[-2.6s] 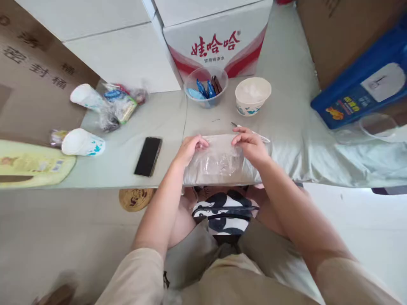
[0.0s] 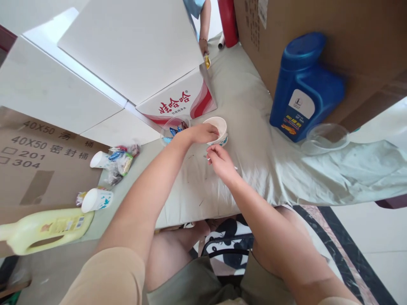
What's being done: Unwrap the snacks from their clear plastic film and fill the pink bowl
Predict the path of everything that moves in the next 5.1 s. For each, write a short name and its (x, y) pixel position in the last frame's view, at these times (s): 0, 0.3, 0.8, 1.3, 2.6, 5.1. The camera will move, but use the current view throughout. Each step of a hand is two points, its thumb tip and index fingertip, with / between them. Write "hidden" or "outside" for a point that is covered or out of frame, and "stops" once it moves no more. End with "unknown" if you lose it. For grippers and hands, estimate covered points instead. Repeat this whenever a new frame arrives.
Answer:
white paper bowl with teal print: (217, 131) (217, 131) (217, 131) (233, 107) hidden hidden
white paper bowl with teal print: (97, 201) (97, 201) (97, 201) (97, 201) (101, 205) (218, 120)
green-edged cracker packet: (125, 164) (125, 164) (125, 164) (125, 164) (125, 164) (184, 172)
left hand: (214, 140)/(216, 137) (214, 142)/(219, 139) (223, 127)/(227, 119) (192, 181)/(193, 180) (155, 190)/(158, 177) (177, 176)/(188, 177)
right hand: (208, 152)/(206, 153) (207, 152)/(205, 154) (225, 147)/(220, 148) (229, 133)/(230, 129) (107, 211)/(112, 209) (184, 174)/(182, 155)

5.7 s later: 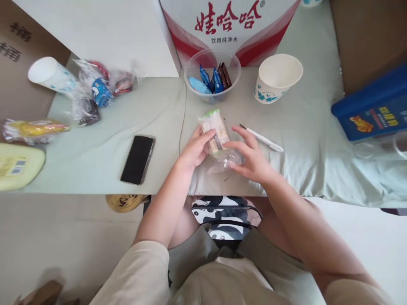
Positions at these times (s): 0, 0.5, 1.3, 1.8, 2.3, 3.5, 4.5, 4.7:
green-edged cracker packet: (216, 133) (225, 145) (236, 148) (231, 141) (221, 140) (225, 137) (232, 158) (231, 158)
clear plastic film wrapper: (224, 158) (222, 151) (231, 152) (230, 138) (220, 135) (224, 133) (223, 149) (223, 148)
white utility knife: (264, 140) (264, 140) (264, 140) (264, 140) (262, 120) (235, 133) (269, 144) (269, 144)
left hand: (217, 129)/(215, 123) (223, 144)/(224, 132) (221, 137)/(208, 116) (239, 146)/(208, 116) (224, 149)/(214, 124) (234, 148)/(211, 120) (213, 139)/(208, 133) (211, 142)/(211, 140)
right hand: (227, 162)/(224, 149) (226, 148)/(229, 143) (246, 152)/(250, 132) (242, 141)/(246, 144) (262, 135)/(261, 137) (239, 142)/(234, 154) (241, 159)/(232, 140) (245, 161)/(235, 157)

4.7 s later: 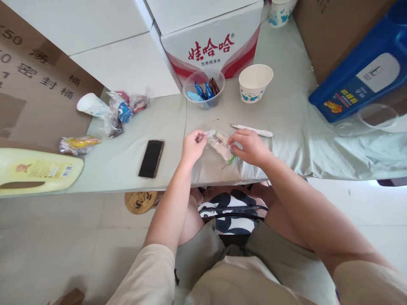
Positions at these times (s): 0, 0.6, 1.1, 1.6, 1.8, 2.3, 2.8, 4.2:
green-edged cracker packet: (222, 146) (217, 143) (217, 149) (214, 153) (213, 154) (217, 144) (231, 132) (208, 86)
clear plastic film wrapper: (216, 141) (212, 149) (207, 164) (208, 159) (204, 155) (210, 157) (203, 136) (212, 139)
left hand: (207, 137)/(206, 136) (202, 150)/(201, 149) (197, 160)/(197, 170) (199, 148)/(200, 152) (198, 143)/(198, 148) (200, 152)/(197, 133) (199, 147)/(199, 134) (199, 148)/(205, 136)
right hand: (234, 148)/(226, 146) (229, 154)/(226, 151) (236, 158)/(237, 157) (225, 155)/(213, 146) (224, 158)/(211, 143) (219, 153)/(212, 136) (225, 145)/(226, 141) (209, 89)/(205, 65)

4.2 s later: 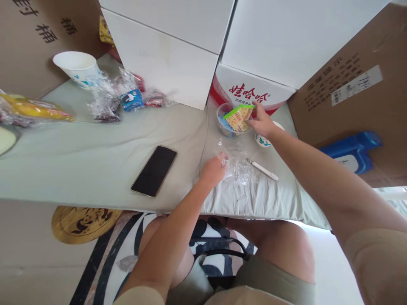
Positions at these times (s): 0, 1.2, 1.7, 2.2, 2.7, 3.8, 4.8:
green-edged cracker packet: (239, 119) (235, 122) (243, 125) (243, 126) (246, 128) stops
clear plastic film wrapper: (236, 167) (236, 165) (238, 164) (237, 165) (233, 168) (244, 183) (237, 186)
left hand: (219, 171)/(227, 161) (223, 169)/(229, 161) (223, 169)/(229, 161) (222, 169)/(229, 162) (216, 163)/(219, 155) (215, 179)/(211, 183) (209, 179)/(208, 177)
right hand: (244, 123)/(246, 104) (238, 128)/(232, 110) (243, 127)/(241, 121) (239, 121)/(241, 116) (245, 189)/(242, 190) (266, 191)/(267, 195) (267, 176)/(268, 178)

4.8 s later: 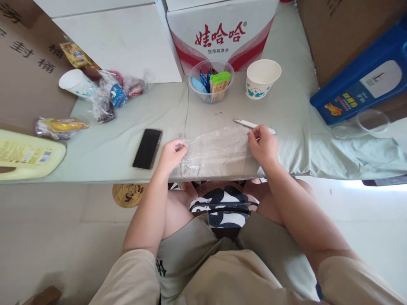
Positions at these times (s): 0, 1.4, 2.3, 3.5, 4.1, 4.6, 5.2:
clear plastic film wrapper: (216, 151) (225, 180) (226, 146) (216, 156) (223, 140) (229, 133) (224, 134)
left hand: (187, 149)/(187, 148) (207, 156)/(208, 141) (213, 146)/(206, 127) (203, 136)/(201, 138) (210, 144)/(206, 142) (205, 133)/(200, 128) (221, 126)/(222, 128)
right hand: (249, 133)/(252, 136) (223, 173)/(218, 151) (236, 143)/(245, 129) (228, 153)/(231, 142) (237, 141)/(237, 139) (240, 134)/(246, 126) (228, 135)/(232, 128)

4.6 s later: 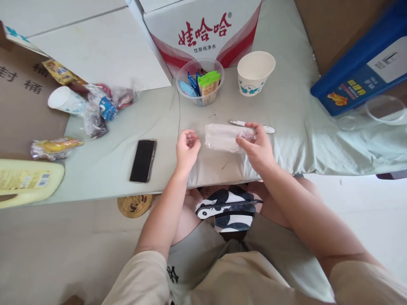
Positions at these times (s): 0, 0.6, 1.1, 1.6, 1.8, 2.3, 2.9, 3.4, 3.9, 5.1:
clear plastic film wrapper: (225, 138) (219, 140) (214, 83) hidden hidden hidden hidden hidden hidden hidden
brown snack packet in clear film: (96, 125) (96, 125) (96, 125) (96, 125) (96, 125) (96, 125) (97, 131) (153, 135) (216, 135) (215, 147)
left hand: (200, 140)/(194, 135) (215, 132)/(216, 133) (218, 88)/(210, 81) unknown
right hand: (236, 139)/(242, 129) (223, 140)/(227, 132) (234, 129)/(235, 130) (230, 129)/(230, 129) (229, 128)/(229, 129) (227, 142)/(227, 143) (215, 153)/(217, 155) (219, 157)/(217, 149) (226, 152)/(219, 141) (218, 150)/(219, 139)

